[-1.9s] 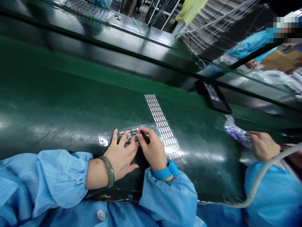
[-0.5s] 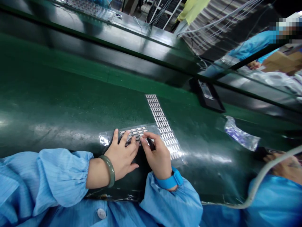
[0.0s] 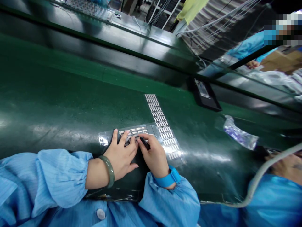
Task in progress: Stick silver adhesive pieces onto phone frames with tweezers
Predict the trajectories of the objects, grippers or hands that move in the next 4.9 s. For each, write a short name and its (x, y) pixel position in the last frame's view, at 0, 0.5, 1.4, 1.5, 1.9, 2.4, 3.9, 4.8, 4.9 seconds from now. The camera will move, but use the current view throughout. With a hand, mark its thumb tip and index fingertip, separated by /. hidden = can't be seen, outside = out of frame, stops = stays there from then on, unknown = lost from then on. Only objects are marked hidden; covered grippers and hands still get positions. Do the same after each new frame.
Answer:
black tweezers: (145, 143) (145, 143) (152, 151) (153, 151) (147, 151) (169, 155) (139, 133) (139, 135) (139, 135)
right hand: (141, 140)/(139, 136) (141, 141)/(138, 136) (145, 146)/(143, 141) (146, 146)/(144, 141) (142, 147)/(140, 142) (155, 145)/(156, 143) (136, 132)/(133, 127) (136, 133)/(134, 130) (135, 134)/(134, 130)

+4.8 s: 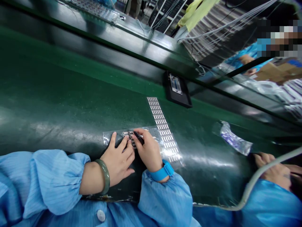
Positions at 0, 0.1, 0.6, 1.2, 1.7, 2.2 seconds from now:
black tweezers: (139, 137) (138, 138) (140, 140) (140, 140) (146, 143) (142, 147)
right hand: (135, 135)/(134, 132) (135, 136)/(133, 132) (136, 138)/(134, 133) (137, 138)/(135, 134) (139, 140)/(139, 135) (138, 143)/(136, 138)

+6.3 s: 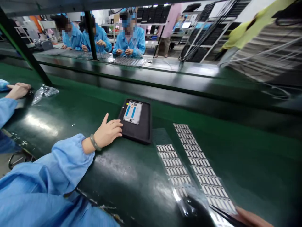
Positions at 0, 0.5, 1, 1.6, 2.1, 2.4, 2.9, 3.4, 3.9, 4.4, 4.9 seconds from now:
black tweezers: outside outside (233, 215) (228, 213) (226, 211) (224, 209) (232, 209) (192, 172) (168, 154) (151, 133) (149, 136)
partly used clear sheet of silver adhesive pieces: (175, 172) (175, 172) (175, 172) (172, 171) (173, 171) (173, 172) (174, 172) (165, 148) stops
black tray with a phone frame: (135, 120) (126, 171) (131, 166) stops
small silver adhesive piece: hidden hidden hidden hidden hidden (190, 198) (198, 205) (158, 165) (139, 154) (134, 135) (133, 140)
left hand: (122, 134)/(122, 133) (106, 212)/(108, 210) outside/(169, 208) outside/(178, 215) outside/(176, 214) outside/(177, 213) outside/(180, 216) (161, 168)/(158, 168) (134, 154)/(136, 154) (125, 148)/(127, 146) (126, 156)/(128, 153)

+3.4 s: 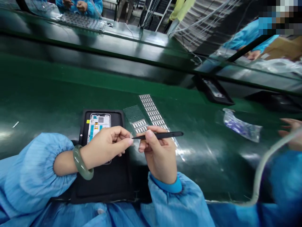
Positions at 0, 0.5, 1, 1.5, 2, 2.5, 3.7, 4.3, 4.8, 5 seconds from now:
black tweezers: (158, 136) (139, 126) (122, 108) (120, 112) (120, 112) (120, 112) (124, 111) (122, 112) stops
small silver adhesive piece: (132, 139) (112, 134) (106, 115) (105, 120) (104, 120) stops
left hand: (135, 141)/(132, 141) (108, 135)/(111, 133) (99, 131)/(101, 127) (102, 138)/(103, 135) (101, 138)/(102, 135) (101, 139)/(102, 135) stops
right hand: (147, 131)/(147, 128) (121, 126)/(123, 123) (111, 108)/(116, 109) (110, 112)/(115, 114) (108, 112)/(114, 115) (108, 113)/(113, 115) (110, 113)/(114, 111) (108, 115)/(111, 115) stops

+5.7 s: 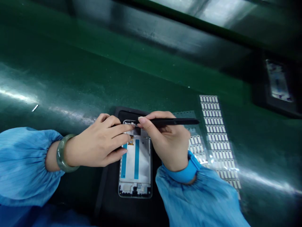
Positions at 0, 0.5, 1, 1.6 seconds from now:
black tweezers: (167, 122) (165, 122) (179, 124) (166, 121)
right hand: (141, 117)/(145, 119) (141, 118)/(143, 120) (146, 117)/(150, 115) (141, 118)/(144, 117)

